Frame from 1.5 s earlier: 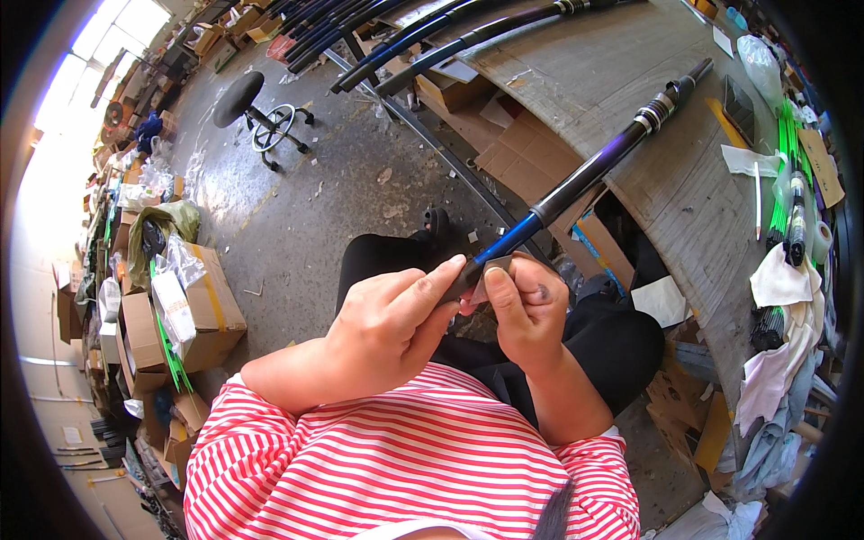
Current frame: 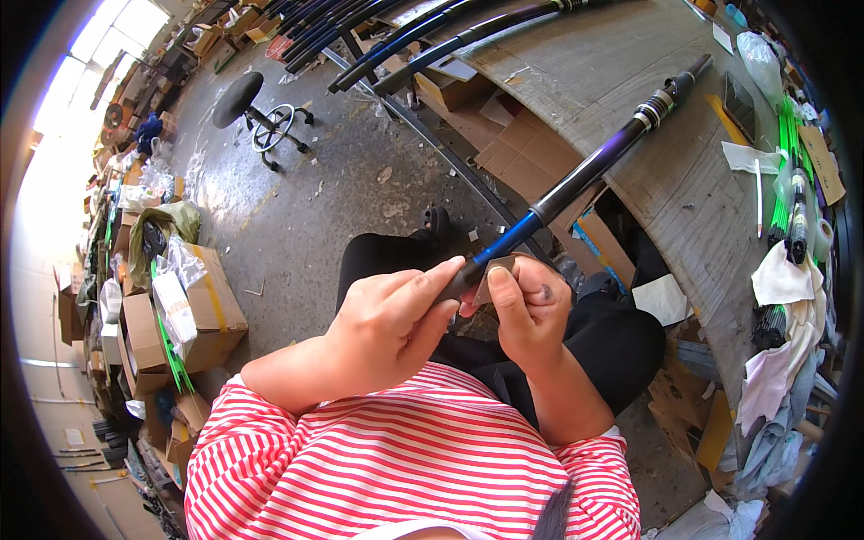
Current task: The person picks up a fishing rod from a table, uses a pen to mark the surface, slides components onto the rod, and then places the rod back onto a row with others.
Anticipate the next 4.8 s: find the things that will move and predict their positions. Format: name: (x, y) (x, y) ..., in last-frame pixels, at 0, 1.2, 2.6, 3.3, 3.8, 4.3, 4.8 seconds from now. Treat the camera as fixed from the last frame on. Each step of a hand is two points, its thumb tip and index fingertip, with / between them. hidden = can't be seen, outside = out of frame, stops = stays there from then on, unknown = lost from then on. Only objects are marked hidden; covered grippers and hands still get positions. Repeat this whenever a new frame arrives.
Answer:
left hand: (446, 305)/(462, 258) (443, 313)/(461, 258) (441, 290)/(464, 265) (451, 306)/(467, 261) (451, 309)/(470, 257) (447, 311)/(474, 264) (448, 280)/(473, 261)

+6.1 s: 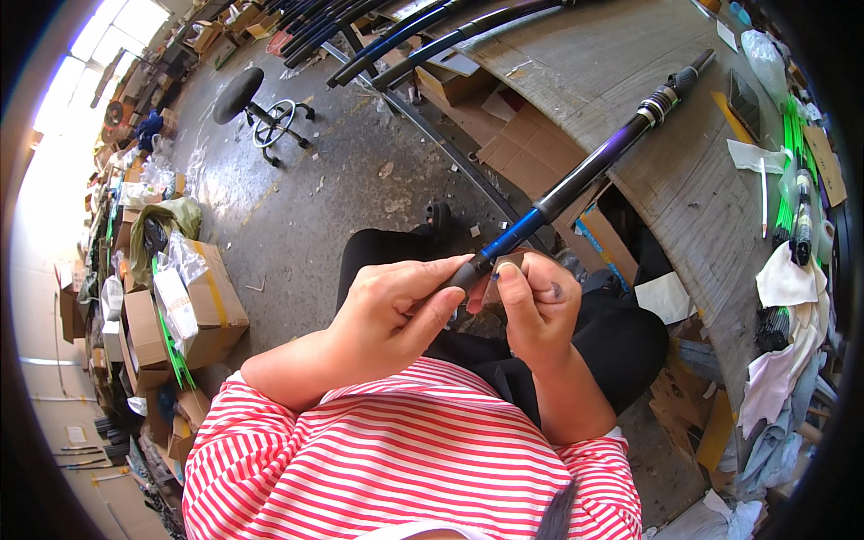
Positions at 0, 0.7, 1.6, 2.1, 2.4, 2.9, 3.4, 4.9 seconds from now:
left hand: (456, 301)/(473, 265) (458, 300)/(476, 257) (451, 309)/(478, 253) (445, 309)/(472, 262) (460, 296)/(473, 251) (456, 282)/(479, 269) (460, 296)/(480, 259) (455, 281)/(481, 275)

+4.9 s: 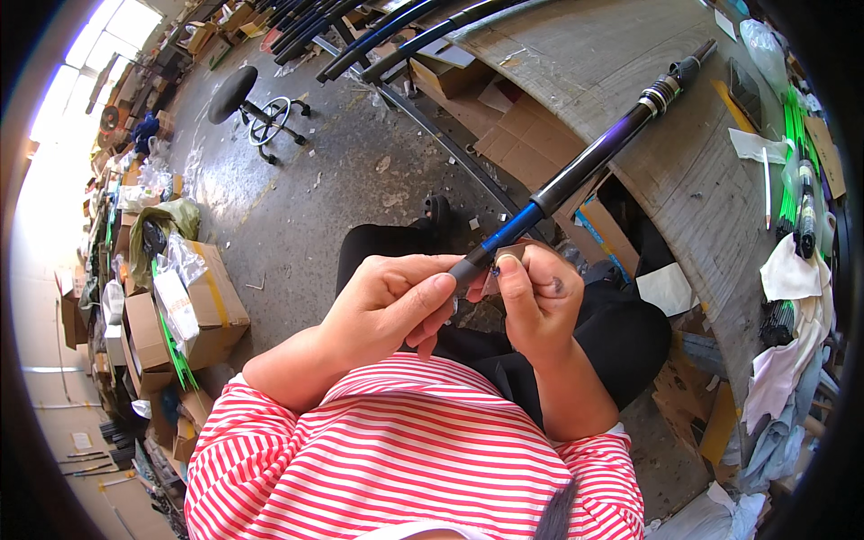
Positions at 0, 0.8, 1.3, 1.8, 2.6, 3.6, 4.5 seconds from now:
left hand: (449, 278)/(477, 271) (452, 292)/(477, 265) (456, 293)/(482, 259) (459, 305)/(470, 253) (458, 300)/(483, 246) (460, 296)/(479, 269) (462, 303)/(473, 251)

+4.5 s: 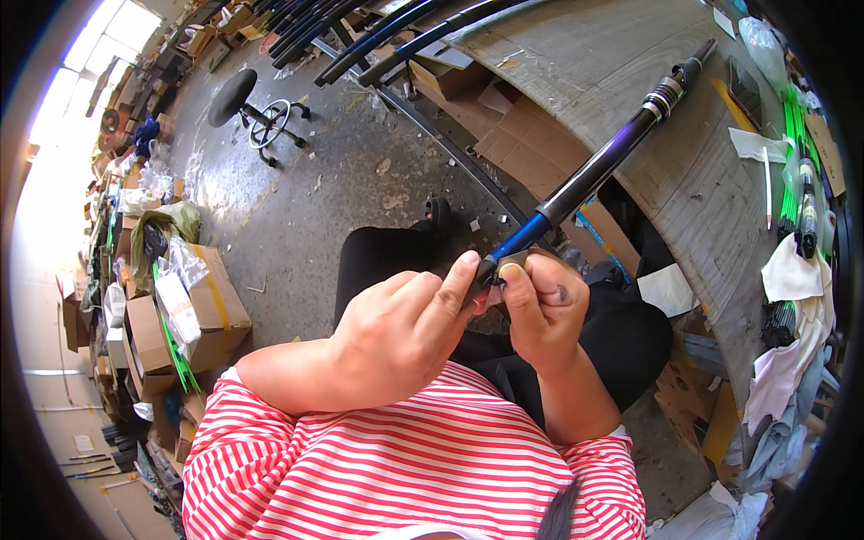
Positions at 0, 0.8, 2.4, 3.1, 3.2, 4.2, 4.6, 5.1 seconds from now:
left hand: (460, 307)/(471, 255) (456, 294)/(477, 276) (452, 296)/(474, 266) (464, 308)/(473, 257) (462, 309)/(474, 262) (461, 306)/(478, 258) (458, 312)/(476, 258) (458, 310)/(484, 267)

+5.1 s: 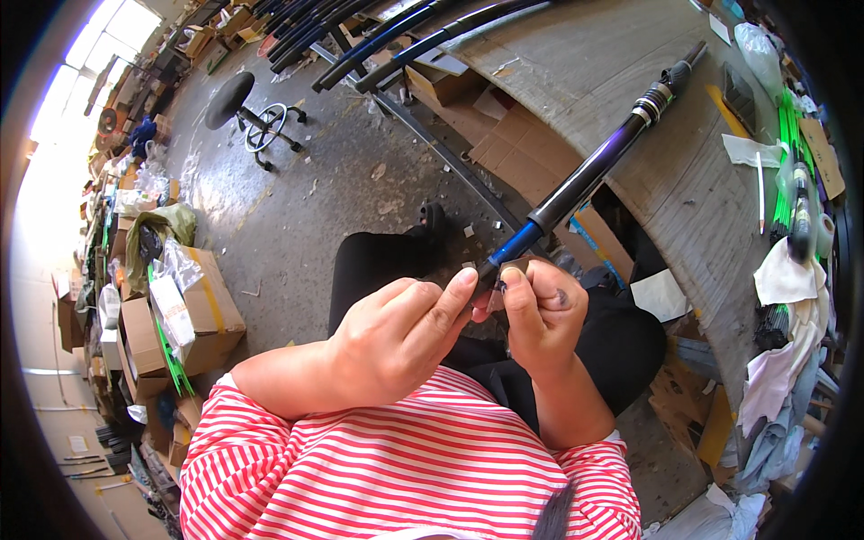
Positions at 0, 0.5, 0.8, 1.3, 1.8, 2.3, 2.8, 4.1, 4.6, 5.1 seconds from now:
blue and black telescopic fishing rod: (590, 169) (591, 170) (590, 174) (582, 125) (611, 134) stops
left hand: (452, 315)/(477, 272) (445, 316)/(465, 288) (454, 318)/(469, 292) (431, 305)/(453, 289) (407, 258)/(411, 223) (431, 266)/(433, 260) (441, 257)/(442, 255) (468, 305)/(466, 304) (462, 295)/(457, 300) (448, 279)/(456, 276)
right hand: (509, 273)/(499, 298) (517, 269)/(498, 289) (514, 270)/(500, 294) (490, 253)/(493, 293) (515, 272)/(515, 276) (471, 320)/(475, 316) (475, 306)/(480, 312) (475, 283)/(466, 290) (478, 284)/(469, 289) (487, 286)/(482, 295)

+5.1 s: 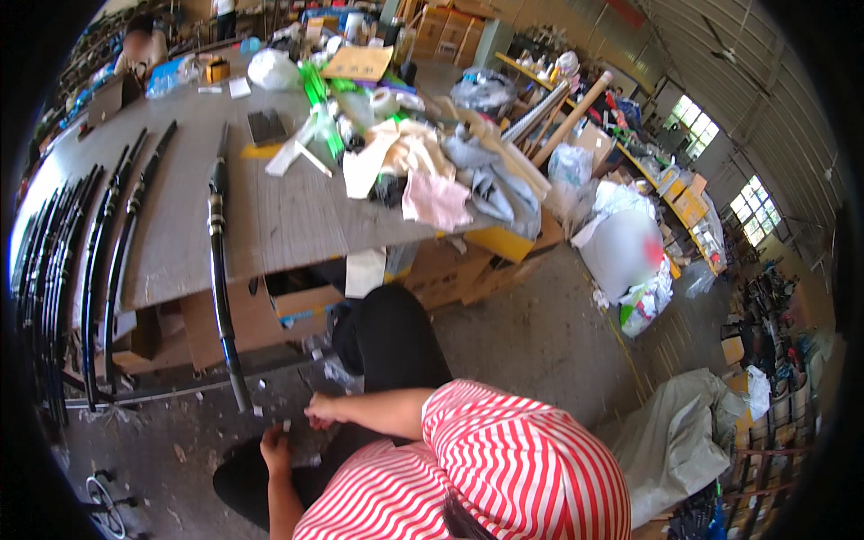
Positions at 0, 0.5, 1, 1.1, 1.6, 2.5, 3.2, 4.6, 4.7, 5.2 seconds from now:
blue and black telescopic fishing rod: (217, 261) (217, 261) (217, 261) (217, 261) (217, 261) (238, 283) (251, 287) (196, 265) stops
left hand: (284, 440)/(284, 433) (287, 436)/(288, 428) (286, 438)/(288, 429) (286, 438)/(289, 431) (288, 435)/(291, 434) (229, 400)/(259, 378) (215, 381)/(270, 366) (268, 425)/(268, 426) (265, 420)/(264, 419) (192, 434)/(188, 390)
right hand: (302, 412)/(309, 420) (306, 412)/(312, 419) (307, 415)/(314, 422) (306, 416)/(313, 423) (301, 412)/(308, 421) (280, 349)/(283, 363) (277, 357)/(282, 365) (276, 375)/(283, 386) (277, 374)/(285, 386) (274, 367)/(283, 379)

